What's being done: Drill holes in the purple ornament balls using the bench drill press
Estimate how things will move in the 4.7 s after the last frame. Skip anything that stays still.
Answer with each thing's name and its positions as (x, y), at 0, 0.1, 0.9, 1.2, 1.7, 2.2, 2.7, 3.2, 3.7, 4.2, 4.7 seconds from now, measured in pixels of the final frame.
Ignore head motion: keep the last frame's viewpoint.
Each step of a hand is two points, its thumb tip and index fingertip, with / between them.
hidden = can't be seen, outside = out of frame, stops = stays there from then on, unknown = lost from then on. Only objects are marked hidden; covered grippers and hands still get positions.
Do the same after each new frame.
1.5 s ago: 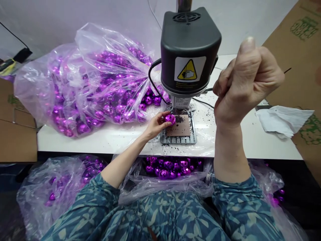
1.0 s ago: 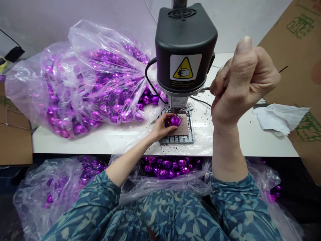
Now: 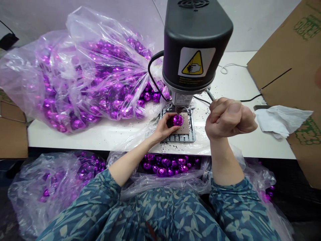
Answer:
drill press feed lever: (212, 97) (211, 97) (217, 85) (216, 85) (216, 85) (217, 88) (217, 88) (213, 93) (211, 97) (216, 85) (215, 84)
purple ornament ball: (178, 120) (178, 121) (162, 156) hidden hidden hidden hidden hidden hidden hidden hidden
purple ornament ball: hidden hidden hidden (150, 98) (153, 101) (170, 116) (177, 120) (178, 120) (178, 120) (167, 151) hidden
left hand: (181, 127)/(176, 115) (181, 127)/(176, 115) (169, 163)/(165, 151) (155, 107)/(158, 104) (153, 99)/(153, 95) (171, 118)/(170, 110) (179, 126)/(176, 115) (180, 126)/(176, 114) (180, 125)/(176, 114) (169, 158)/(168, 147) (152, 118)/(158, 119)
right hand: (232, 104)/(230, 121) (229, 107)/(229, 123) (262, 34)/(237, 85) (268, 32)/(237, 84) (267, 35)/(238, 86) (265, 44)/(238, 89) (264, 43)/(239, 89) (247, 80)/(233, 112) (226, 110)/(226, 127) (263, 24)/(237, 78) (267, 30)/(235, 86)

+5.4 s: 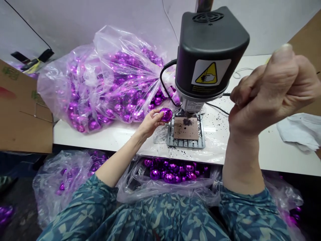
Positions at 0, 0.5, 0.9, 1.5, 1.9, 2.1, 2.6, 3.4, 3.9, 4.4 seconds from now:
drill press feed lever: (229, 94) (231, 97) (230, 97) (225, 101) (223, 104) (221, 106) (228, 94) (227, 93) (229, 94) (231, 96)
purple ornament ball: (166, 115) (181, 122) (186, 126) (187, 126) (187, 126) (186, 126) (172, 152) hidden hidden hidden
purple ornament ball: hidden hidden hidden hidden hidden hidden hidden hidden (158, 94) (164, 115)
left hand: (163, 112)/(161, 112) (181, 123)/(179, 116) (187, 131)/(183, 120) (188, 132)/(184, 121) (188, 132)/(184, 121) (188, 132)/(184, 121) (176, 160)/(175, 150) (164, 103)/(167, 99) (159, 107)/(163, 102) (161, 107)/(167, 108)
right hand: (290, 47)/(250, 97) (289, 50)/(255, 95) (287, 51)/(254, 96) (264, 91)/(249, 121) (243, 116)/(244, 132) (237, 119)/(239, 135) (283, 40)/(248, 89) (287, 42)/(249, 95) (293, 42)/(253, 93) (295, 44)/(256, 95)

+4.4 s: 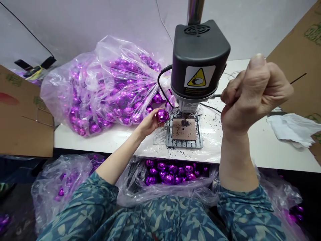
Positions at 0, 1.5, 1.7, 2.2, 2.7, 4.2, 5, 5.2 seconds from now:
drill press feed lever: (219, 96) (216, 101) (215, 102) (213, 106) (217, 93) (219, 96) (216, 101) (215, 102)
purple ornament ball: (162, 116) (184, 127) (184, 126) (184, 127) (169, 159) hidden hidden hidden
purple ornament ball: hidden (160, 107) (160, 107) (160, 107) (160, 107) (180, 125) (184, 127) (184, 126)
left hand: (159, 109)/(165, 110) (187, 132)/(182, 122) (187, 132)/(182, 122) (187, 132)/(182, 122) (173, 163)/(173, 156) (181, 128)/(178, 119) (187, 132)/(183, 121) (187, 132)/(183, 121)
right hand: (262, 53)/(241, 95) (246, 93)/(238, 119) (239, 104)/(234, 124) (229, 115)/(228, 129) (251, 41)/(236, 84) (256, 50)/(241, 86) (252, 81)/(236, 112) (243, 96)/(235, 120)

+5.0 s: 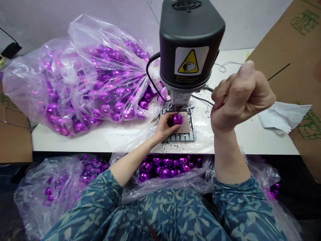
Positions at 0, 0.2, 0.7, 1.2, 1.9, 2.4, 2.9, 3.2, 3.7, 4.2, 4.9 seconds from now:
drill press feed lever: (210, 90) (210, 92) (207, 96) (212, 82) (211, 80) (212, 81) (213, 83) (214, 82) (213, 84) (209, 90) (208, 95)
purple ornament ball: (178, 120) (178, 120) (178, 119) (167, 136) hidden hidden hidden hidden hidden hidden hidden
purple ornament ball: (143, 104) (143, 104) (143, 104) (143, 104) (142, 100) (148, 100) (170, 116) (176, 117) (178, 120) stops
left hand: (181, 125)/(176, 114) (181, 125)/(176, 114) (181, 125)/(176, 114) (173, 145)/(173, 135) (149, 102)/(151, 102) (153, 104)/(149, 95) (171, 117)/(165, 112) (177, 120)/(171, 114) (180, 126)/(177, 114) stops
right hand: (251, 64)/(231, 102) (240, 82)/(229, 110) (223, 107)/(225, 122) (253, 11)/(238, 66) (258, 10)/(227, 72) (263, 13)/(232, 69) (260, 20)/(235, 73) (268, 20)/(237, 73) (260, 29)/(235, 82) (241, 81)/(230, 109) (223, 103)/(223, 121)

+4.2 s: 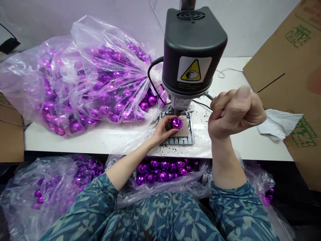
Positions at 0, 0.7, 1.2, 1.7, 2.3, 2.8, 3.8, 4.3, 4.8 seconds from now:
drill press feed lever: (210, 97) (208, 102) (209, 96) (210, 93) (212, 92) (212, 94) (212, 94) (211, 94) (214, 87)
purple ornament ball: (177, 124) (177, 124) (162, 169) hidden hidden hidden hidden hidden hidden
purple ornament ball: (152, 100) (152, 100) (152, 100) (152, 100) (150, 101) (163, 118) (175, 122) (172, 120) (174, 120)
left hand: (179, 129)/(176, 118) (179, 130)/(176, 118) (167, 175)/(169, 161) (169, 152)/(170, 145) (154, 103)/(151, 97) (165, 120)/(161, 112) (177, 128)/(172, 117) (175, 125)/(171, 116) (177, 124)/(172, 115)
right hand: (241, 92)/(229, 117) (223, 111)/(222, 128) (250, 64)/(229, 77) (257, 47)/(229, 88) (263, 47)/(231, 93) (259, 50)/(234, 92) (257, 59)/(233, 98) (252, 61)/(232, 97) (250, 23)/(245, 64)

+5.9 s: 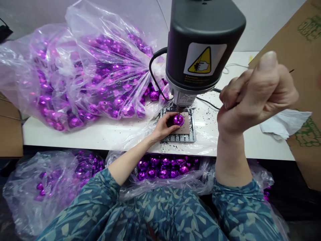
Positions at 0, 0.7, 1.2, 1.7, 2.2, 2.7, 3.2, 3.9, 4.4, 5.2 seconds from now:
drill press feed lever: (218, 90) (215, 97) (218, 92) (219, 89) (221, 85) (222, 85) (222, 88) (224, 88) (219, 93) (215, 98)
purple ornament ball: (179, 120) (178, 121) (177, 121) (173, 166) hidden hidden hidden hidden hidden hidden
purple ornament ball: (154, 96) (154, 96) (154, 96) (154, 96) (154, 96) (154, 94) (168, 117) (178, 120) stops
left hand: (181, 126)/(178, 114) (181, 127)/(177, 115) (180, 127)/(173, 116) (173, 178)/(181, 171) (163, 126)/(165, 129) (157, 99)/(155, 90) (168, 117)/(164, 110) (180, 126)/(175, 115) (182, 126)/(177, 115) (182, 126)/(177, 116)
right hand: (273, 56)/(236, 104) (239, 106)/(238, 120) (265, 58)/(237, 99) unknown

